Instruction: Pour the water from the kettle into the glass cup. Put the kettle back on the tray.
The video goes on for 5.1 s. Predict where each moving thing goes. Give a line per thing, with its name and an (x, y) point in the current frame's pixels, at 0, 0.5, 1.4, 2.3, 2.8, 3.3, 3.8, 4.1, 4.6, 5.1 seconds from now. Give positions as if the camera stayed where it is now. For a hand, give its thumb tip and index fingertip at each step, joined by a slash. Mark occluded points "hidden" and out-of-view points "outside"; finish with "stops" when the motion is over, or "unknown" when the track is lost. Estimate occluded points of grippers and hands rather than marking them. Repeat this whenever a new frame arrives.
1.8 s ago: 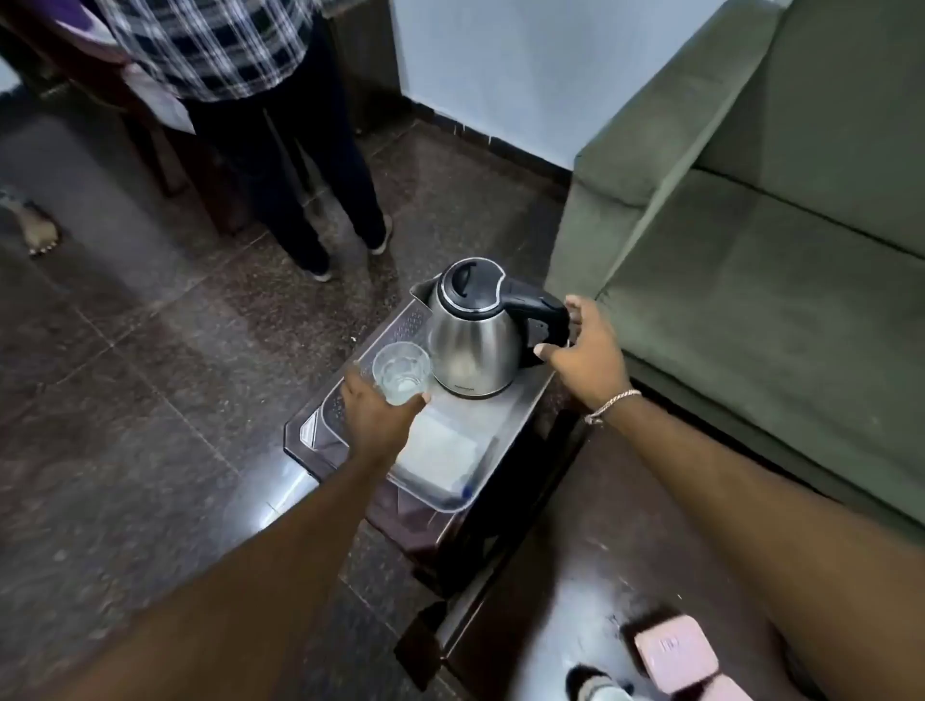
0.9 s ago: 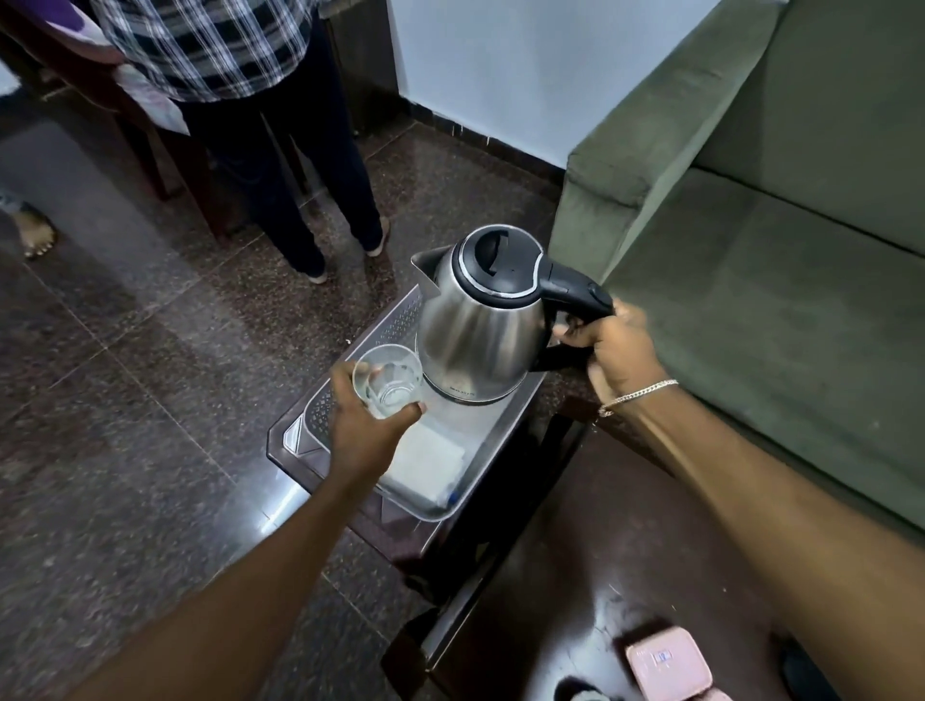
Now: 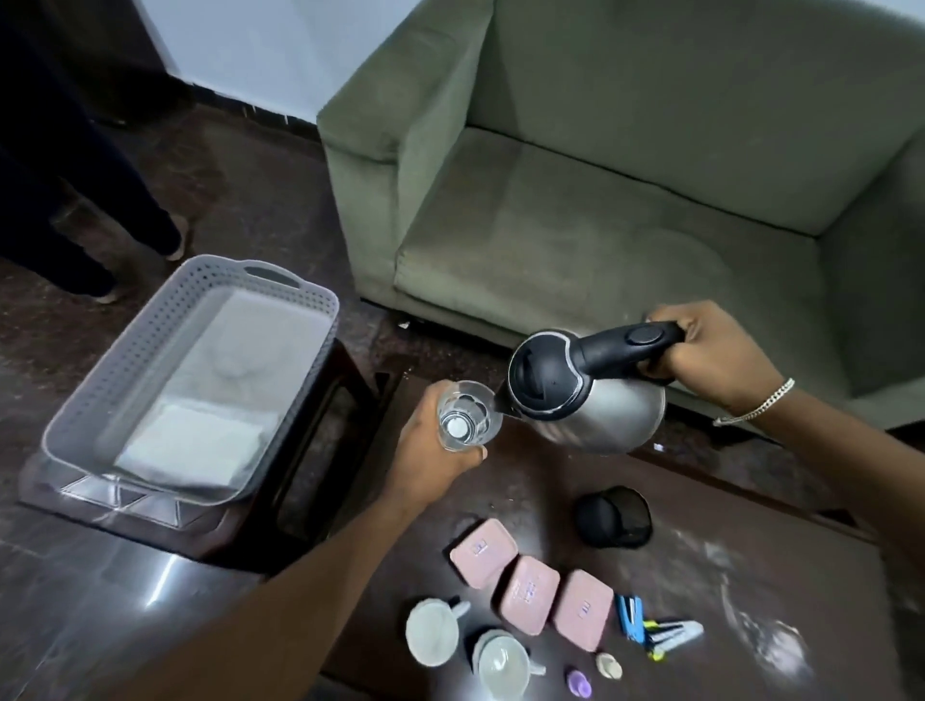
steel electric kettle: (585, 390) (652, 426) (659, 420) (655, 418) (623, 425) (613, 378) (442, 283) (280, 262) (219, 294) (228, 311)
clear glass cup: (467, 416) (516, 449) (527, 451) (526, 452) (506, 453) (511, 457) (502, 459) stops
left hand: (485, 457)/(464, 393) (529, 491)/(513, 426) (537, 492)/(522, 427) (536, 491)/(520, 429) (516, 488)/(502, 433) (524, 492)/(506, 437) (478, 492)/(430, 397) (320, 415)/(291, 373) (194, 439)/(155, 405) (180, 451)/(135, 413)
right hand: (653, 368)/(668, 359) (713, 397)/(708, 394) (710, 389)/(700, 386) (700, 391)/(674, 379) (682, 410)/(685, 408) (689, 393)/(676, 375) (529, 305)/(527, 275) (367, 279)/(359, 254) (282, 301)/(265, 288) (278, 314)/(267, 303)

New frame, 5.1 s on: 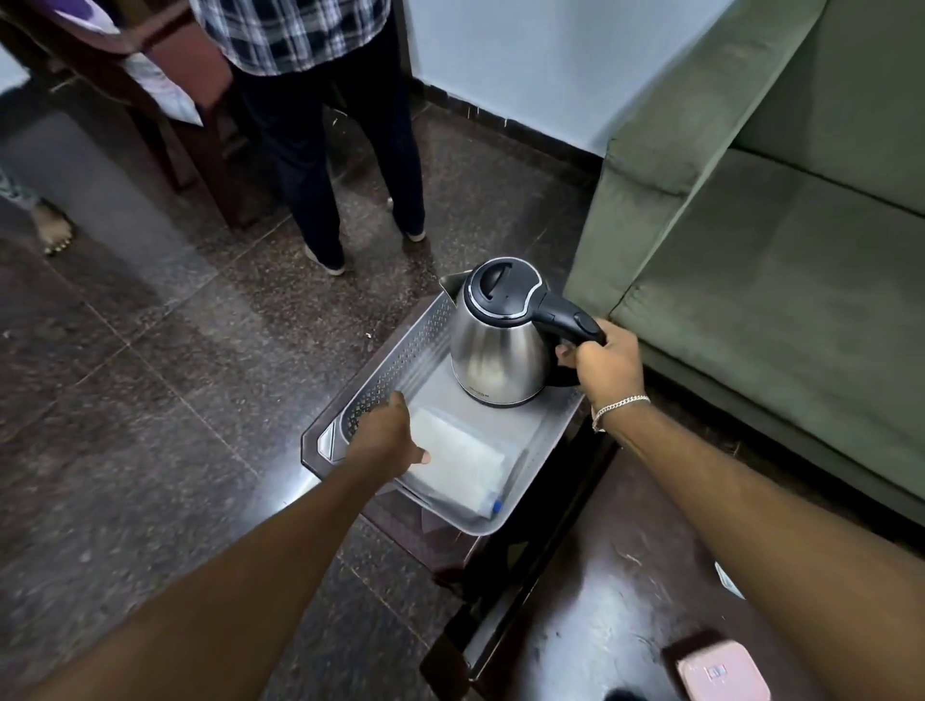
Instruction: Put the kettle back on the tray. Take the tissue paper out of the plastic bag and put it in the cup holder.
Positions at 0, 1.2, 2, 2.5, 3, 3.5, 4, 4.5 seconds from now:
clear zip bag with blue seal: (460, 463) (685, 558) outside outside outside outside outside outside
white tissue paper: (458, 463) (678, 557) outside outside outside outside outside hidden
left hand: (429, 457)/(395, 409) (629, 453)/(640, 434) (861, 575)/(828, 541) outside outside outside outside outside
right hand: (568, 357)/(558, 343) (663, 503)/(633, 472) outside outside outside outside outside outside

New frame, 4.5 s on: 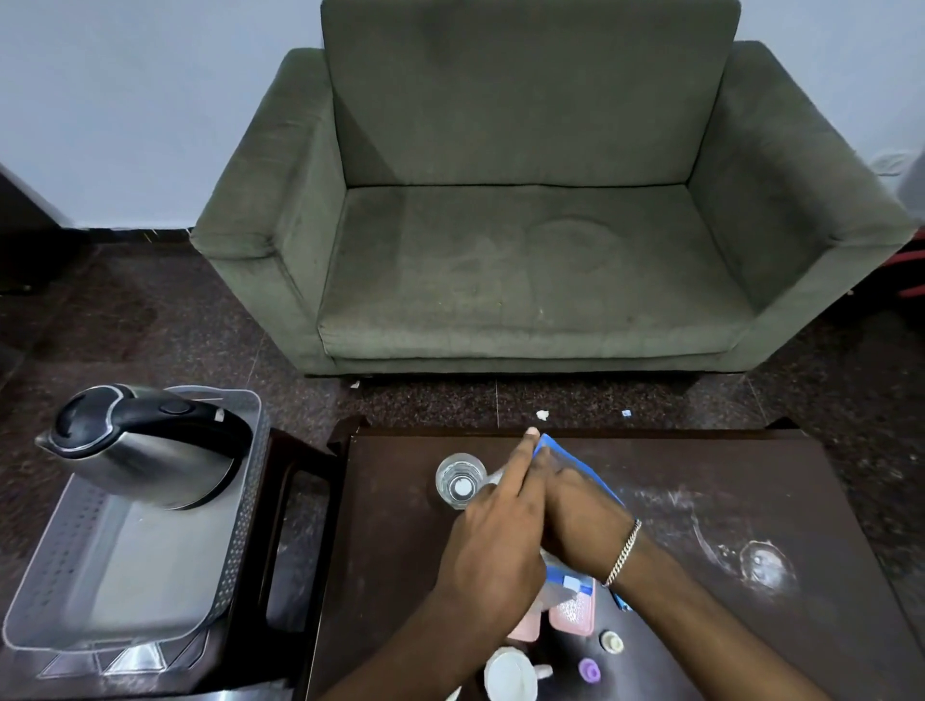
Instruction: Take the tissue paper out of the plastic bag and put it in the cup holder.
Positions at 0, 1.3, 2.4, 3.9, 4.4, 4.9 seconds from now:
clear zip bag with blue seal: (571, 528) (487, 549) (496, 546) (557, 468) (526, 458) (430, 477)
left hand: (507, 540)/(539, 445) (452, 541)/(458, 469) (465, 527)/(470, 463) (512, 471)/(497, 448) (483, 471)/(475, 423) (360, 444)/(340, 478)
right hand: (536, 512)/(522, 506) (600, 482)/(603, 472) (576, 510)/(589, 521) (589, 443)/(574, 445) (568, 473)/(566, 426) (491, 426)/(494, 434)

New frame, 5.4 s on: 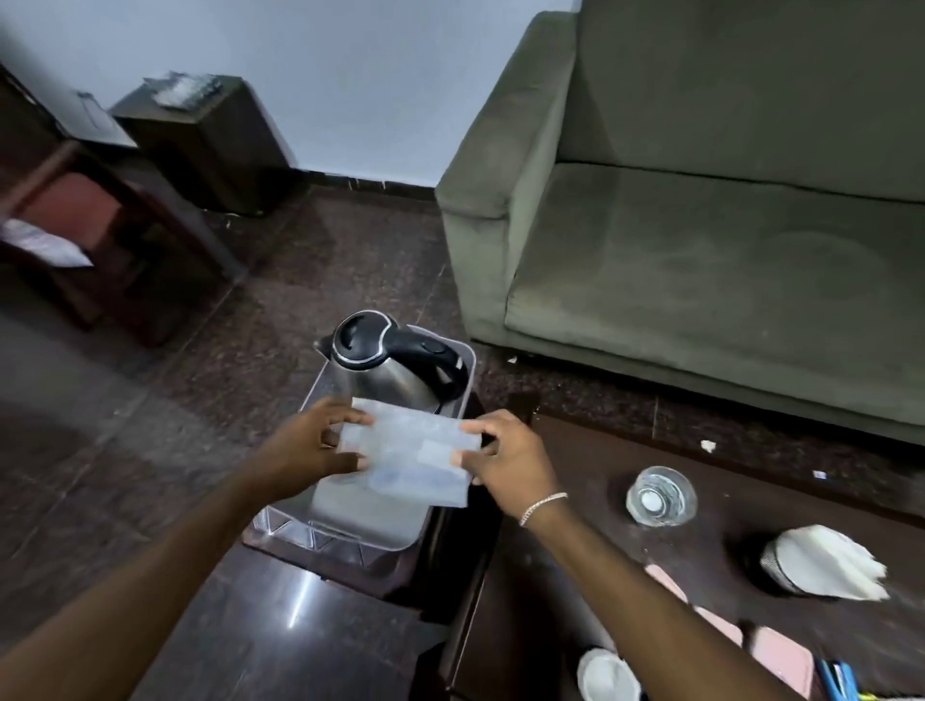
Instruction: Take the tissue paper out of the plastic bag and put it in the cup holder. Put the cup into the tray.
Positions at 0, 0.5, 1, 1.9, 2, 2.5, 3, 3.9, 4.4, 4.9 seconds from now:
clear zip bag with blue seal: (412, 452) (353, 483) (349, 492) stops
white teacup: (607, 676) (607, 676) (607, 676) (607, 676) (603, 687) (592, 672) (439, 497) (330, 441) stops
white teacup: outside outside outside outside outside outside (517, 513) (372, 449) stops
left hand: (365, 468)/(371, 430) (340, 500)/(337, 468) (422, 465)/(419, 446) (669, 683)/(628, 620) outside/(613, 638) (585, 644)/(579, 640) (426, 479)/(424, 477) (305, 434)/(307, 430) (344, 412)/(331, 405) (577, 534)/(558, 523)
right hand: (455, 459)/(459, 436) (390, 482)/(384, 472) (466, 488)/(461, 472) (709, 700)/(722, 686) outside outside/(701, 698) (540, 511)/(538, 509) (388, 440)/(398, 434) (401, 444)/(412, 452) (646, 539)/(651, 541)

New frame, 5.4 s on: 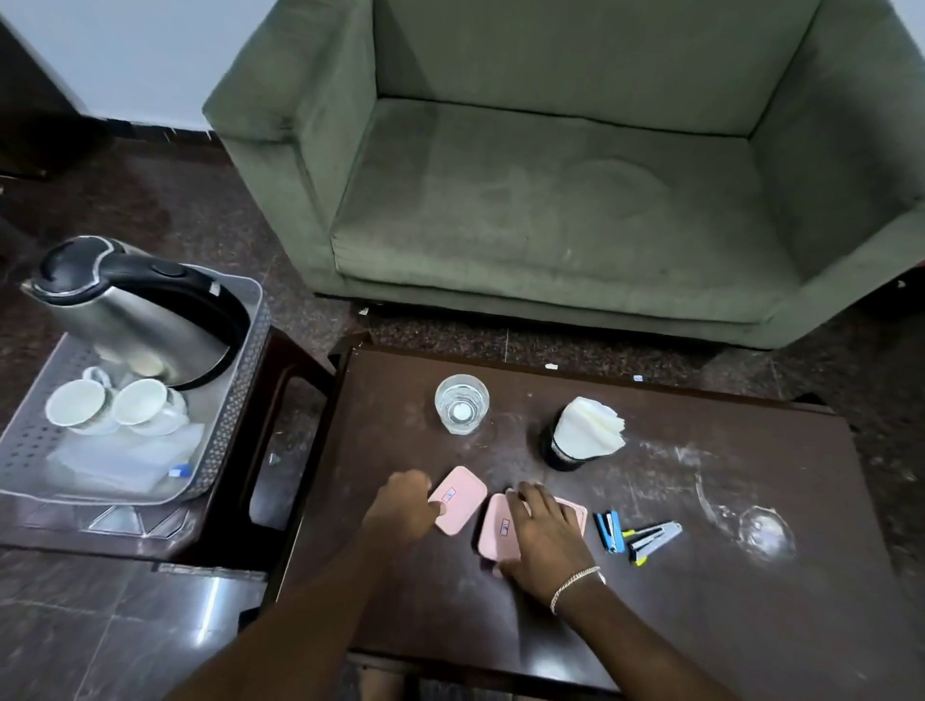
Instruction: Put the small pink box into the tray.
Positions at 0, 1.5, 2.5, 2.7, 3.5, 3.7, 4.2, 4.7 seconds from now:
small pink box: (458, 499) (124, 460) stops
small pink box: (500, 528) (173, 450) (183, 450) stops
small pink box: (572, 516) (572, 516) (572, 516) (572, 516) (564, 533) (552, 528) (320, 438) outside
blue stapler: (610, 530) (610, 530) (610, 530) (610, 530) (602, 524) (600, 522) (397, 450) (185, 426)
left hand: (441, 504)/(424, 490) (73, 474)/(67, 488) (207, 422)/(180, 402) (349, 453)/(335, 425) (548, 537)/(535, 533) (529, 530)/(519, 528) (290, 452)/(286, 457) outside
right hand: (494, 567)/(509, 487) (150, 486)/(174, 409) (236, 463)/(246, 414) (382, 479)/(398, 442) (600, 535)/(606, 514) (602, 531)/(601, 513) (378, 460)/(389, 434) (150, 441)/(159, 422)

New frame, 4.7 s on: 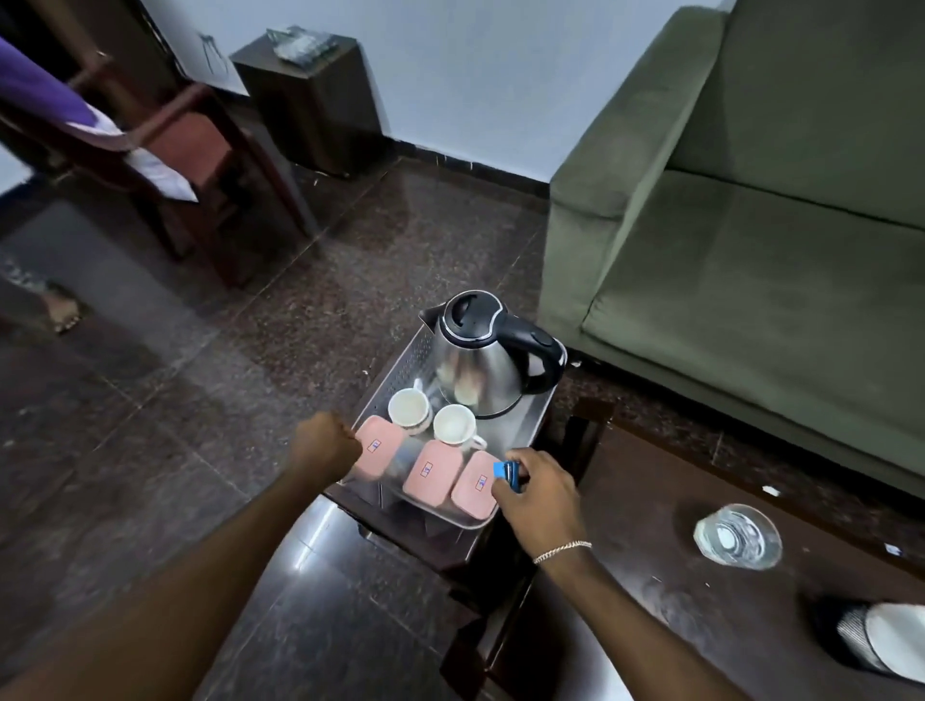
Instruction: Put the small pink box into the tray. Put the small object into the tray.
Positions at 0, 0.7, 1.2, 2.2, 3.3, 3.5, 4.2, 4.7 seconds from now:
small pink box: (374, 447) (400, 445) (402, 452) stops
blue stapler: (509, 473) (431, 461) (430, 469) stops
small purple bottle: outside outside outside outside (492, 477) (462, 472) (473, 491) (473, 491)
small cream bottle: outside outside outside outside (542, 498) (496, 471) (493, 479) (493, 479)
left hand: (344, 442)/(343, 447) (368, 444)/(370, 443) (426, 430)/(413, 405) outside (495, 484)/(489, 475) (464, 477)/(454, 473) (486, 503)/(495, 453) (825, 696)/(796, 621)
right hand: (497, 484)/(501, 467) (420, 462)/(439, 447) (469, 465)/(486, 455) outside (547, 507)/(541, 495) (500, 478)/(500, 466) (567, 504)/(572, 478) outside

